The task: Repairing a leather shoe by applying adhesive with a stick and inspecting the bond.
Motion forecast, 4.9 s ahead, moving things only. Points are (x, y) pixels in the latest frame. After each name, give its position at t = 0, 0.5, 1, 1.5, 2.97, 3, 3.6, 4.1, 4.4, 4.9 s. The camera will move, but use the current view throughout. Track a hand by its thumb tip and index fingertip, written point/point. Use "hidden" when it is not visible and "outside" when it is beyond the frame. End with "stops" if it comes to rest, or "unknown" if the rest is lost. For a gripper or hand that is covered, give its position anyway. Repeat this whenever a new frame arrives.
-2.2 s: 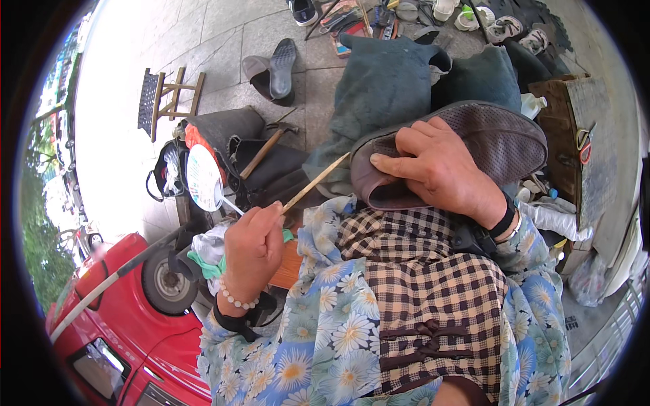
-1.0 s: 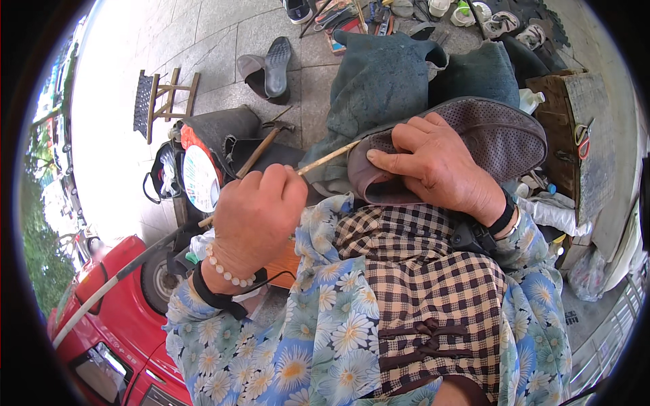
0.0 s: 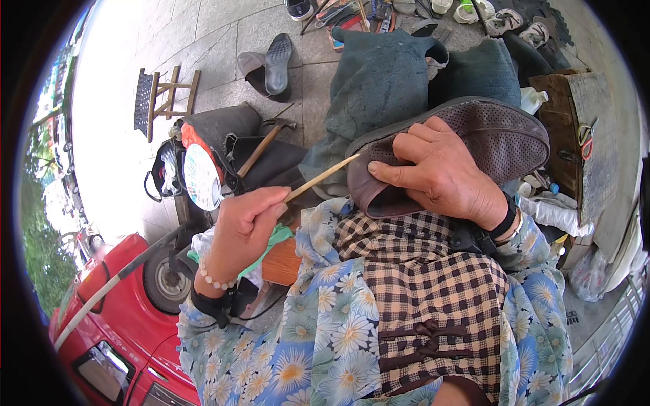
thin wooden stick: (310, 185) (314, 174) (314, 184) (315, 167) (314, 171) (313, 173) (313, 179) (308, 174) (310, 186) (314, 188)
left hand: (278, 206)/(285, 196) (281, 192)/(289, 178) (290, 209)/(294, 197) (275, 189)/(283, 172) (286, 191)/(294, 179) (285, 194)/(292, 182) (286, 201)/(293, 188) (291, 192)/(295, 177) (286, 209)/(292, 195) (293, 214)/(297, 200)
right hand: (407, 182)/(378, 169) (406, 185)/(378, 172) (405, 183)/(379, 170) (406, 188)/(391, 174) stops

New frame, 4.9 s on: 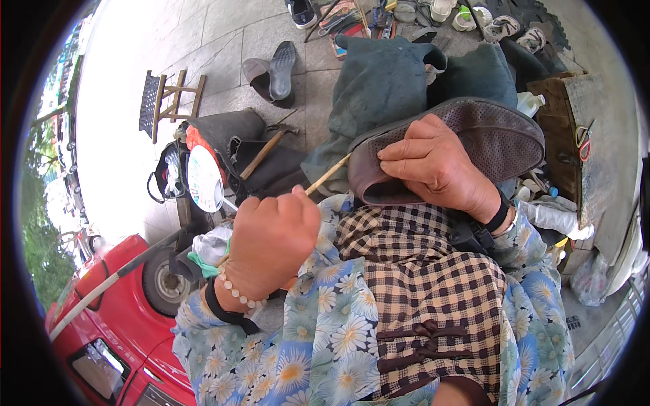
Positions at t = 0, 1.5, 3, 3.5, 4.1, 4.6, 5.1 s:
brown leather shoe: (462, 142) (464, 147) (448, 132) (436, 63) (446, 87) (450, 96) (451, 94)
thin wooden stick: (315, 185) (321, 178) (323, 109) (295, 56) (359, 83) (380, 88) (378, 96)
left hand: (294, 210)/(298, 196) (291, 199)/(296, 183) (340, 157)/(348, 146) (344, 95)/(366, 76) (392, 141)/(385, 130) (401, 152)/(401, 130) (397, 151)/(398, 136)
right hand: (407, 178)/(391, 168) (408, 193)/(394, 181) (365, 192)/(391, 163) (429, 147)/(415, 102) (421, 151)/(416, 122) (427, 156)/(417, 134) (433, 146)/(427, 123)

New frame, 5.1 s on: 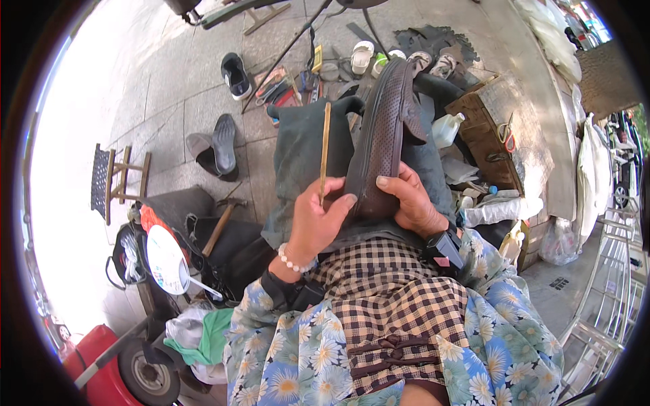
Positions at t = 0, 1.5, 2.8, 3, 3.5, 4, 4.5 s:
brown leather shoe: (384, 137) (410, 131) (330, 159) (340, 154) (351, 153) stops
thin wooden stick: (325, 152) (314, 82) (372, 94) hidden hidden hidden hidden
left hand: (351, 196)/(348, 183) (328, 113)/(370, 130) (237, 197)/(269, 196) (245, 192)/(274, 190) (274, 183)/(292, 178) (268, 205)/(279, 202) (278, 176)/(282, 172)
right hand: (380, 183)/(370, 166) (349, 217)/(351, 214) (395, 115)/(394, 111) (404, 113)/(402, 107) (420, 112)/(409, 94) (408, 123)/(404, 96) (398, 128)/(397, 104)

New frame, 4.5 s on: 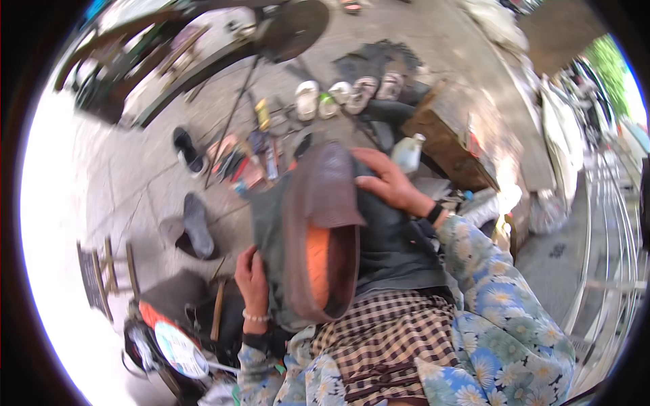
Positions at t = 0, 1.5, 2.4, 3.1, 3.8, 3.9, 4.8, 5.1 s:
brown leather shoe: (321, 231) (321, 231) (280, 224) (203, 276) (219, 250) (220, 247) (333, 208) (381, 227)
dark green lap cloth: (378, 239) (378, 239) (371, 244) (367, 225) (340, 249) (357, 250) (449, 275) (449, 275)
left hand: (258, 256)/(260, 250) (198, 303)/(189, 288) (260, 269)/(257, 247) (215, 320)/(214, 302) (219, 295)/(216, 277) (216, 296)/(219, 279) (285, 237)/(293, 228) (408, 232)/(435, 184)
right hand: (360, 182)/(353, 156) (464, 187)/(456, 185) (382, 208)/(381, 192) (318, 250)/(320, 240) (345, 288)/(342, 281) (349, 279)/(344, 277) (550, 154)/(530, 158) (541, 176)/(513, 201)

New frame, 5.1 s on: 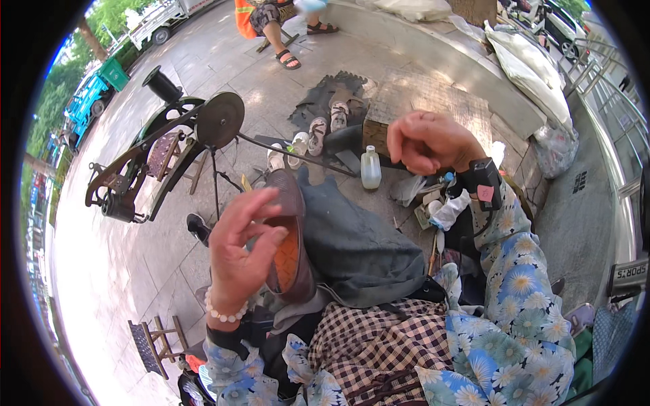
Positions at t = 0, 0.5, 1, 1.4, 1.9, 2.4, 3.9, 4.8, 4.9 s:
left hand: (276, 231)/(270, 190) (365, 231)/(373, 193) (266, 241)/(260, 236) (184, 254)/(178, 256) (197, 253)/(194, 253) (285, 241)/(284, 237) (304, 283)/(300, 282) (251, 260)/(253, 246) (253, 265)/(255, 252)
right hand: (403, 117)/(398, 159) (374, 284)/(371, 281) (392, 199)/(390, 200) (439, 151)/(440, 155) (457, 173)/(457, 161) (330, 250)/(309, 240) (347, 324)/(338, 319) outside outside

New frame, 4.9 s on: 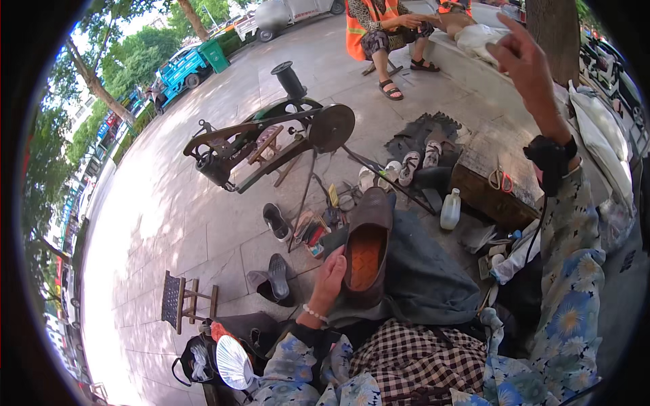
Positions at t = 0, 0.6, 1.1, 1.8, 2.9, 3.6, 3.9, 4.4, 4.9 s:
brown leather shoe: (368, 248) (370, 242) (372, 244) (367, 245) (363, 248) (370, 246) (379, 248) (391, 252) (394, 249)
left hand: (332, 261)/(336, 251) (331, 266)/(346, 257) (323, 266)/(342, 258) (323, 268)/(342, 261) (311, 272)/(335, 266) (328, 274)/(340, 267) (316, 286)/(328, 283) (322, 269)/(313, 257) (320, 249)/(314, 248)
right hand: (477, 50)/(479, 25) (356, 152)/(347, 131) (506, 65)/(525, 53) (422, 116)/(425, 80) (434, 85)/(446, 63) (495, 134)/(490, 133) (425, 216)/(421, 213) (422, 222)/(421, 209) (429, 222)/(428, 210)

